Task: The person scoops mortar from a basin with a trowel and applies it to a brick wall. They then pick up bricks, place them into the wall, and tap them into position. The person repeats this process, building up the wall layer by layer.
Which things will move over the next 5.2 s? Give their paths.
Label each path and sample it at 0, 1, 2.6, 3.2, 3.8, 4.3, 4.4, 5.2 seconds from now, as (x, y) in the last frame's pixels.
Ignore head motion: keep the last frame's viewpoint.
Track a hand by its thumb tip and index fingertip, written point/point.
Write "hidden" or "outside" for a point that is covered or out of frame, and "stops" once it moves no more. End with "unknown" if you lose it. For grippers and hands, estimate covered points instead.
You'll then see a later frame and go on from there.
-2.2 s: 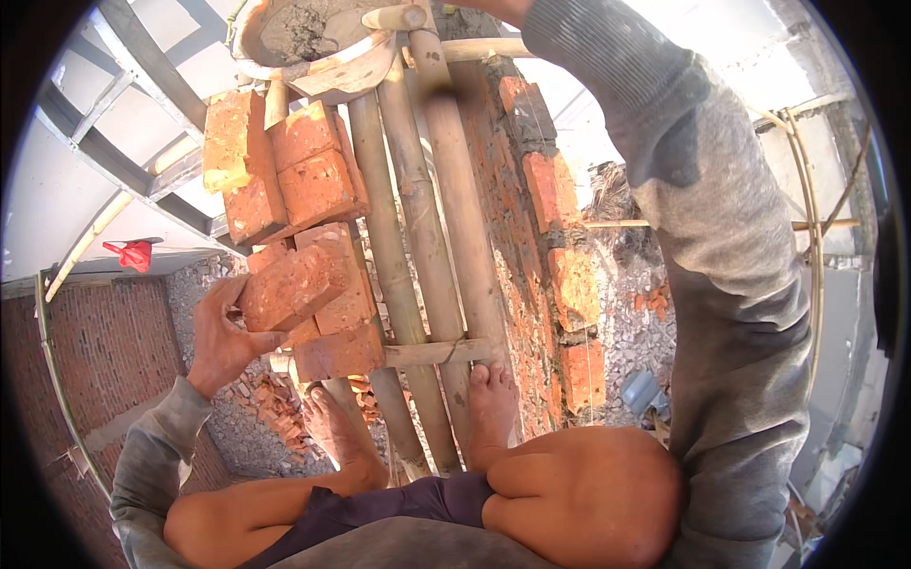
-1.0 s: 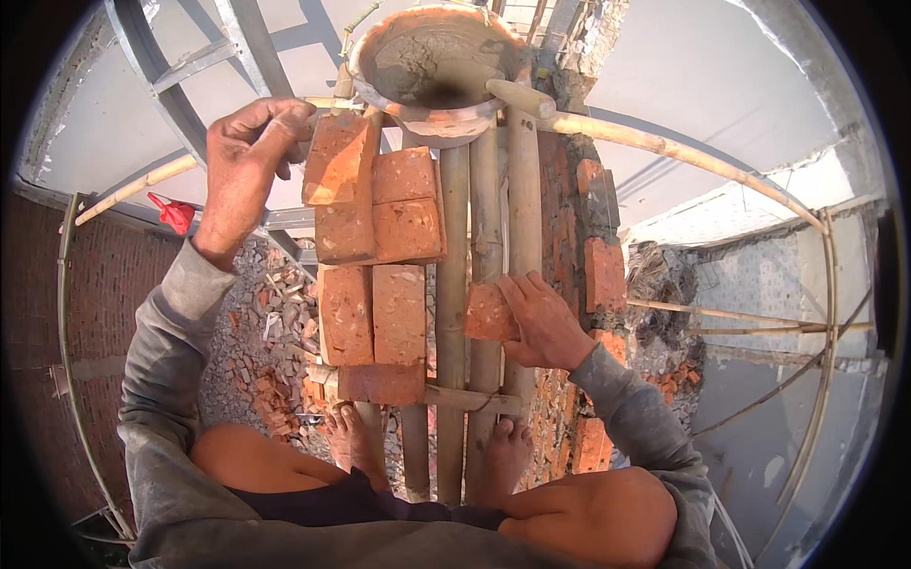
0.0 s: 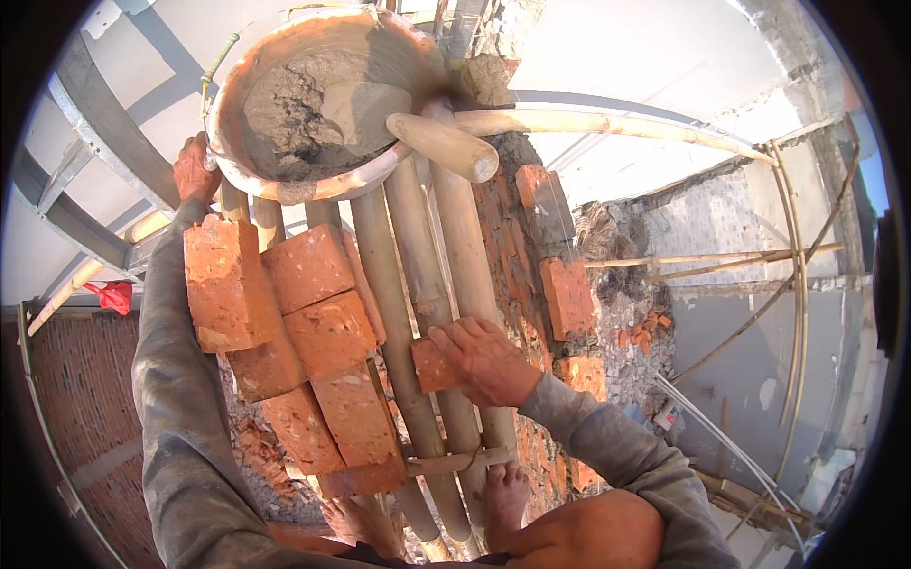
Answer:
red brick, trimmed to a rough piece: (440, 363) hidden (456, 383) (446, 401) (470, 367) (543, 349) (565, 345) (537, 138)
hammer with wooden handle: hidden (460, 415) (685, 465) (505, 320) (460, 359) stops
square broken brick half: hidden hidden hidden (440, 457) (467, 463) (463, 411) (434, 404) hidden
left hand: (217, 154)/(207, 129) (498, 431)/(508, 411) (420, 373)/(468, 340) (405, 399)/(443, 354) (467, 420)/(462, 340) (485, 402)/(437, 338) (468, 393)/(426, 342) (477, 394)/(451, 350)
right hand: (466, 376)/(436, 329) (472, 459)/(468, 399) (599, 468)/(591, 452) (509, 339)/(513, 323) (491, 349)/(488, 323) (579, 347)/(533, 320) (610, 345)/(567, 308) (520, 136)/(537, 132)

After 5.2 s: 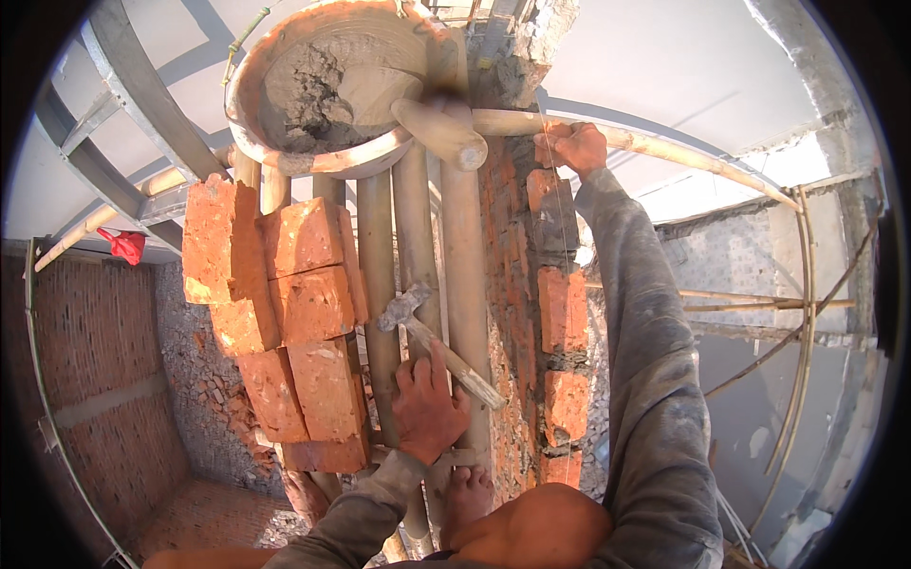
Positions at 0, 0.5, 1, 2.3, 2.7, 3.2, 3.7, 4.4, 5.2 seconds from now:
red brick, trimmed to a rough piece: (555, 145) (590, 119) (490, 310) (478, 359) (241, 394) (171, 382) (171, 362) (183, 372) (157, 381)
masonry trowel: (399, 107) (399, 107) (399, 107) (399, 107) (399, 107) (399, 107) (377, 61) (398, 68) (270, 198)
left hand: (454, 392)/(434, 344) (456, 390)/(427, 342) (455, 387)/(419, 332) (456, 366)/(461, 308) (257, 436)/(251, 347) (175, 401)/(178, 345) (157, 368)/(168, 334) (159, 382)/(176, 335) (179, 411)/(145, 339)
right hand: (538, 140)/(557, 139) (577, 109)/(600, 116) (516, 307)/(487, 269) (465, 408)/(504, 292) (469, 241)/(473, 155) outside/(246, 556) (344, 108)/(384, 46) (446, 109)/(479, 135) (344, 482)/(372, 422)

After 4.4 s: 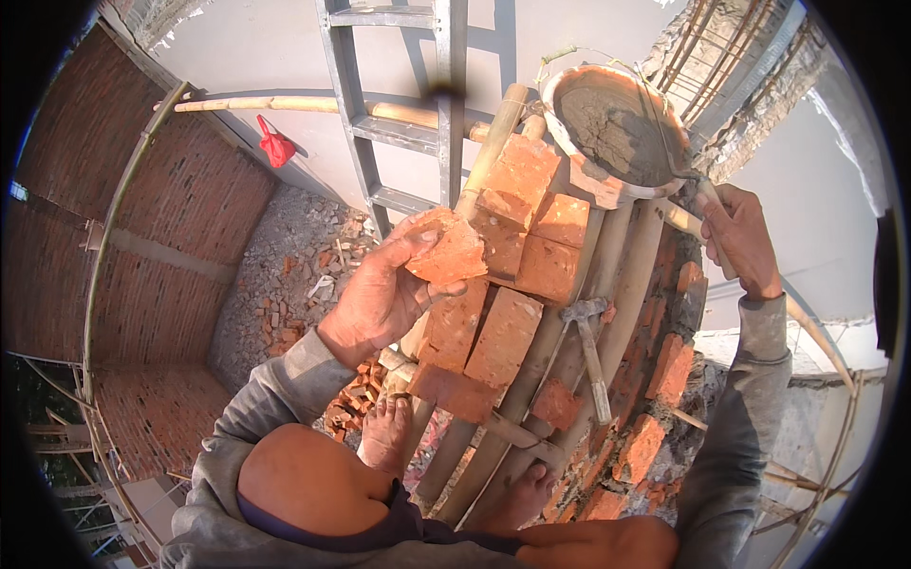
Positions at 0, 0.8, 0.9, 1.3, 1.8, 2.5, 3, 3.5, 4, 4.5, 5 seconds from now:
red brick, trimmed to a rough piece: (444, 246) (413, 237) (426, 250) (510, 325) (593, 302) (614, 304) (601, 302) (584, 290) (608, 317) stops
masonry trowel: (662, 151) (615, 182) (633, 213) (666, 335) (693, 346) (675, 362) (641, 348) (785, 396) (708, 345) (655, 353) (732, 370)
left hand: (426, 237)/(447, 218) (433, 268)/(419, 201) (443, 285)/(433, 216) (504, 311)/(529, 322) (581, 329)/(608, 262) (604, 255)/(613, 271) (583, 259)/(593, 266) (567, 256)/(578, 261) (611, 280)/(623, 289) (599, 289)/(604, 295) (602, 293)/(603, 302)
right hand: (698, 194)/(702, 216) (656, 331)/(651, 320) (658, 355)/(653, 349) (629, 439)/(624, 427) (642, 442)/(650, 433) (628, 443)/(639, 438) (655, 440)/(650, 438) (705, 452)/(687, 453) (657, 434)/(665, 430) (631, 430)/(643, 423) (649, 447)/(652, 446)

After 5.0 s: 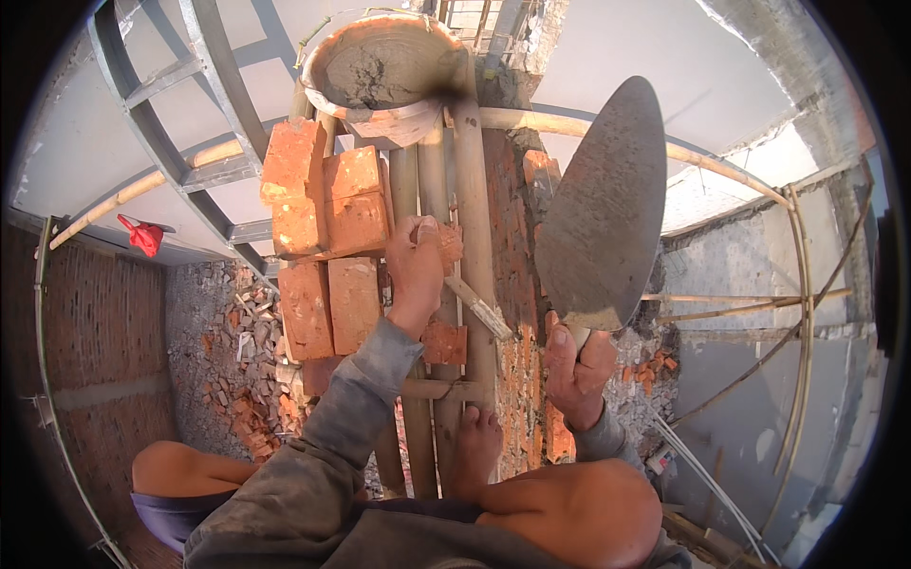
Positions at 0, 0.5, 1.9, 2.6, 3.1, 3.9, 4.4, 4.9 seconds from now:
red brick, trimmed to a rough piece: (446, 246) (455, 258) (487, 269) (440, 241) (448, 255) (443, 268) (447, 197) (452, 238)
masonry trowel: (602, 228) (688, 389) (582, 196) (532, 235) (751, 277) (446, 310) stops
small brick fragment: hidden hidden hidden hidden hidden (463, 297) (609, 190) (558, 134)
left hand: (430, 221)/(438, 228) (442, 230)/(449, 234) (482, 277)/(482, 241) (419, 204)/(416, 222) (425, 218)/(423, 232) (457, 242)/(445, 250) (465, 184)/(452, 189) (446, 230)/(429, 204)
right hand: (544, 344)/(550, 341) (534, 351)/(552, 332) (545, 283)/(541, 278) (531, 339)/(539, 335) (645, 350)/(623, 354) (465, 337)/(494, 294) (621, 207)/(631, 182) (564, 137)/(568, 124)

